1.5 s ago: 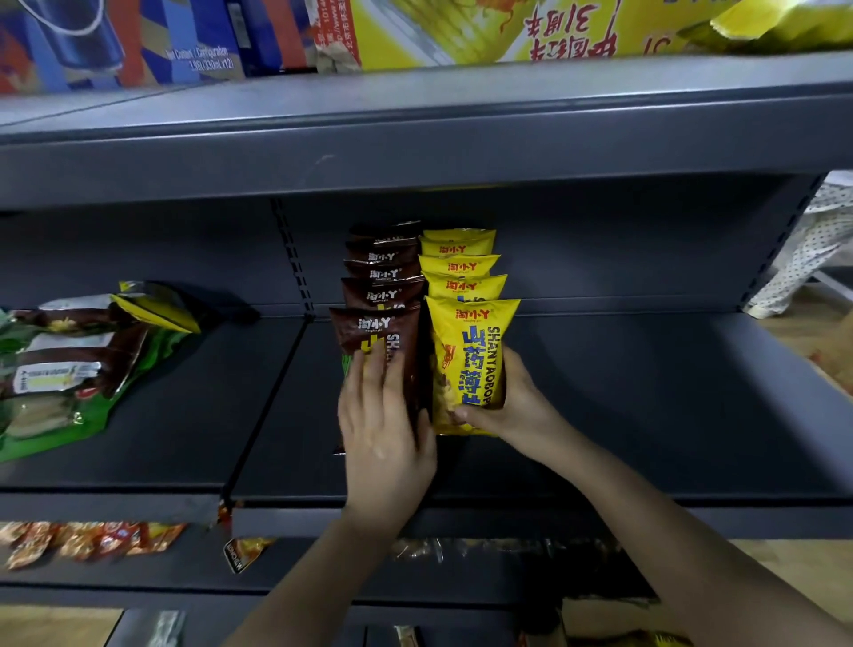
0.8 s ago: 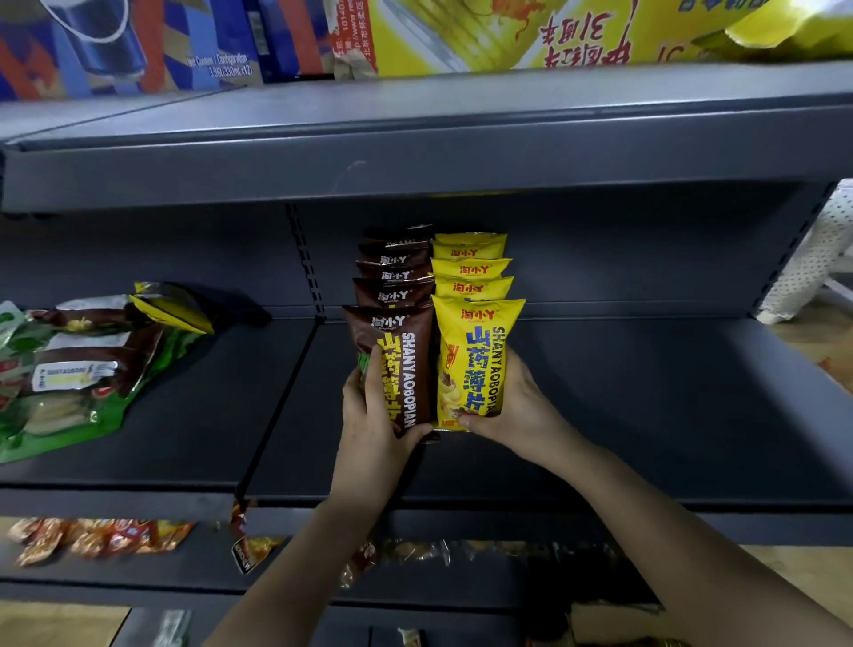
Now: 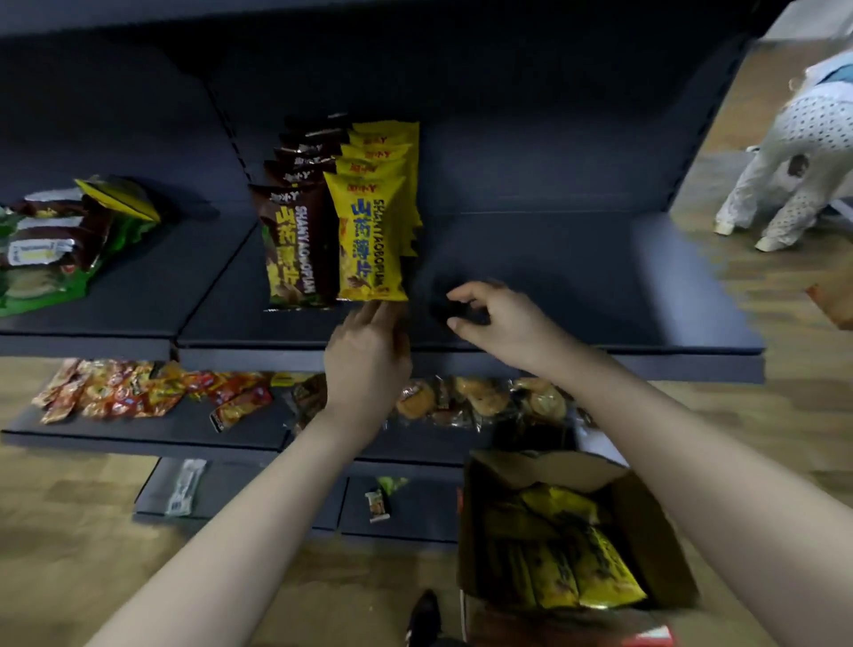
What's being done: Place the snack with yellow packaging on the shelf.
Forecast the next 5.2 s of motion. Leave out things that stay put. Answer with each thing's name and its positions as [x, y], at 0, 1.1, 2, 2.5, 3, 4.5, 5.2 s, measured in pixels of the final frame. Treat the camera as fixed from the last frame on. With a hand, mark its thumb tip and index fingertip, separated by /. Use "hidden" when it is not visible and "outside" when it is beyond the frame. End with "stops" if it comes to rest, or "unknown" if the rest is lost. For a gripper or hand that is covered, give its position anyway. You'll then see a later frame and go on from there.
yellow snack bag: [517, 520] [517, 520] [509, 518] [512, 520] [515, 521] [516, 552] [521, 549]
yellow snack bag: [560, 504] [560, 504] [565, 509] [557, 519] [568, 541] [578, 550] [582, 549]
left hand: [393, 336]/[401, 319] [518, 518]/[516, 515] [511, 522]/[492, 503] unknown
right hand: [448, 317]/[448, 291] [586, 533]/[580, 519] [543, 488]/[549, 506] [579, 539]/[573, 530] [603, 555]/[597, 553] [554, 532]/[558, 506] [567, 526]/[562, 498]

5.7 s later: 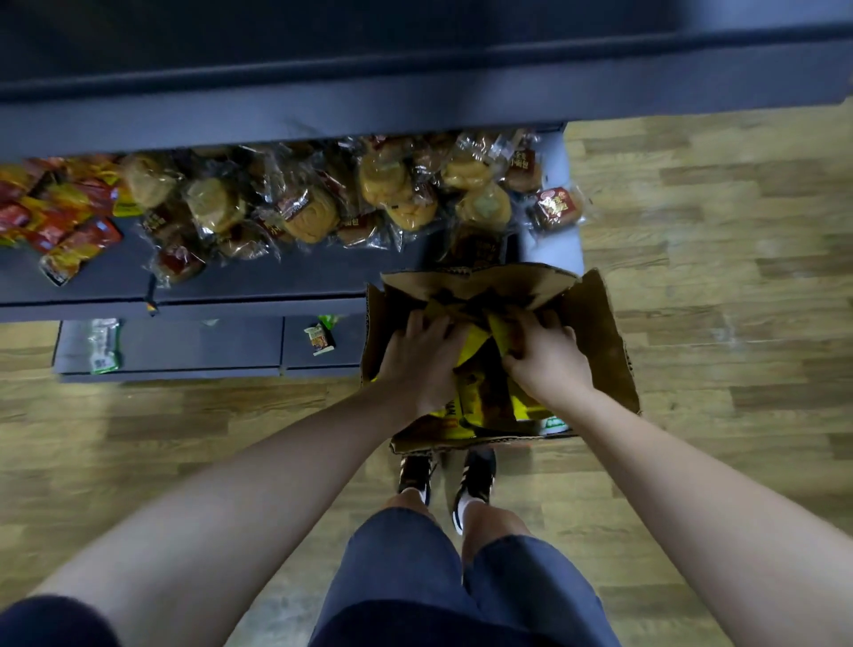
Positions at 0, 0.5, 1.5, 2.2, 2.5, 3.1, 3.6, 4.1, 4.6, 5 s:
yellow snack bag: [450, 358] [425, 333] [315, 30] outside outside outside outside stops
yellow snack bag: [517, 363] [542, 347] [580, 106] outside outside outside outside outside outside outside
left hand: [446, 367]/[462, 321] [432, 354]/[440, 289] [377, 116]/outside outside outside outside outside outside outside outside
right hand: [507, 353]/[512, 304] [530, 336]/[544, 281] [576, 58]/outside outside outside outside outside outside outside outside

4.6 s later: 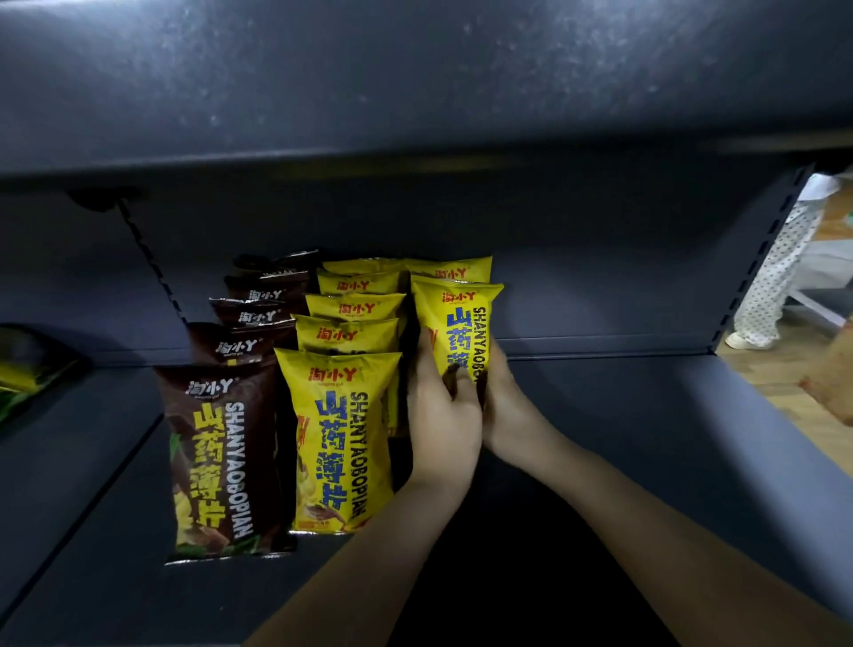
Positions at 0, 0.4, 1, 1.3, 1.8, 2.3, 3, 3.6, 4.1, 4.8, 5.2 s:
left hand: [461, 369]/[425, 323] [469, 358]/[416, 307] [472, 416]/[451, 382] [522, 518]/[508, 495] outside outside outside outside outside outside outside
right hand: [443, 396]/[454, 337] [443, 375]/[456, 347] [489, 421]/[499, 410] [560, 496]/[549, 480] outside outside outside outside outside outside outside

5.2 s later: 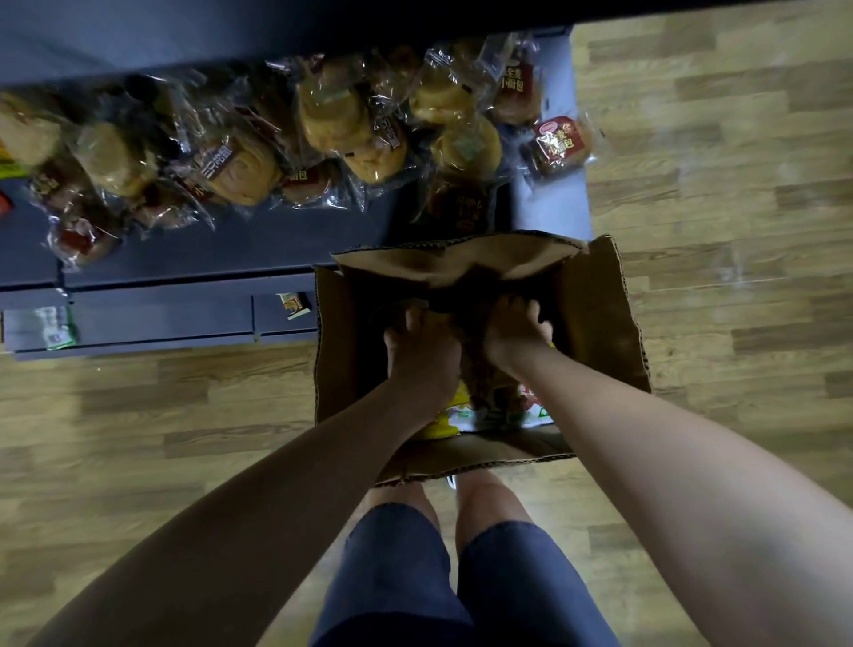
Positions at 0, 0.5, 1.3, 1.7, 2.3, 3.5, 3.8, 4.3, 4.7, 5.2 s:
yellow snack bag: [437, 374] [432, 374] [429, 375] [429, 362] [378, 363] hidden hidden hidden hidden hidden
left hand: [450, 357]/[440, 326] [451, 367]/[446, 316] [442, 360]/[442, 311] [444, 345]/[450, 281] [397, 385]/[411, 296] unknown
right hand: [494, 325]/[507, 297] [477, 348]/[482, 307] [481, 343]/[482, 307] [487, 341]/[502, 285] [509, 351]/[546, 262] unknown

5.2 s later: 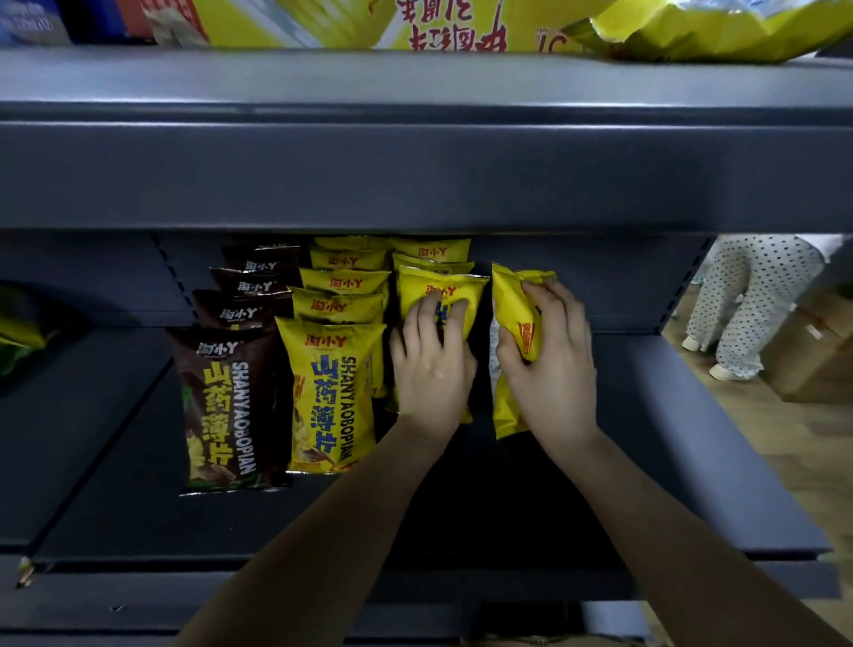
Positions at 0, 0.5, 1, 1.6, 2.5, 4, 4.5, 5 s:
yellow snack bag: [437, 334] [437, 338] [436, 303] [436, 291] stops
yellow snack bag: [517, 347] [519, 362] [454, 372] [446, 380] [435, 357] [439, 366] [434, 360] [435, 375]
left hand: [458, 345]/[455, 307] [459, 348]/[442, 304] [413, 356]/[405, 324] [454, 373]/[412, 339] [455, 395]/[392, 359] [440, 414]/[426, 348] [435, 414]/[426, 348] [440, 498]/[428, 434]
right hand: [505, 328]/[528, 281] [507, 346]/[532, 299] [440, 354]/[465, 314] [469, 339]/[464, 337] [406, 330]/[467, 309] [433, 418]/[451, 363] [416, 425]/[440, 365] [484, 451]/[491, 413]

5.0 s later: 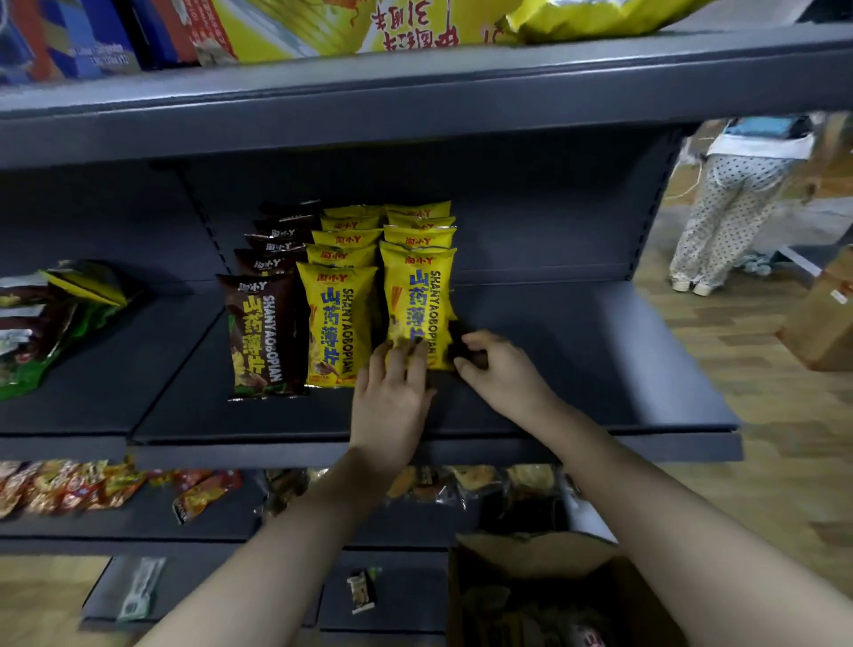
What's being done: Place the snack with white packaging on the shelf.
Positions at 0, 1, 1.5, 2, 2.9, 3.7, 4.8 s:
yellow snack bag: hidden outside outside outside outside outside [504, 600]
white snack bag: hidden outside outside outside outside outside [585, 602]
left hand: [424, 400]/[413, 349] [539, 623]/[535, 627] outside [522, 627]/[501, 590] outside/[502, 604] [529, 626]/[512, 572] [527, 600]/[512, 537]
right hand: [455, 359]/[464, 335] [613, 597]/[594, 578] outside outside outside/[523, 628] [523, 620]/[526, 622] [567, 580]/[575, 538]

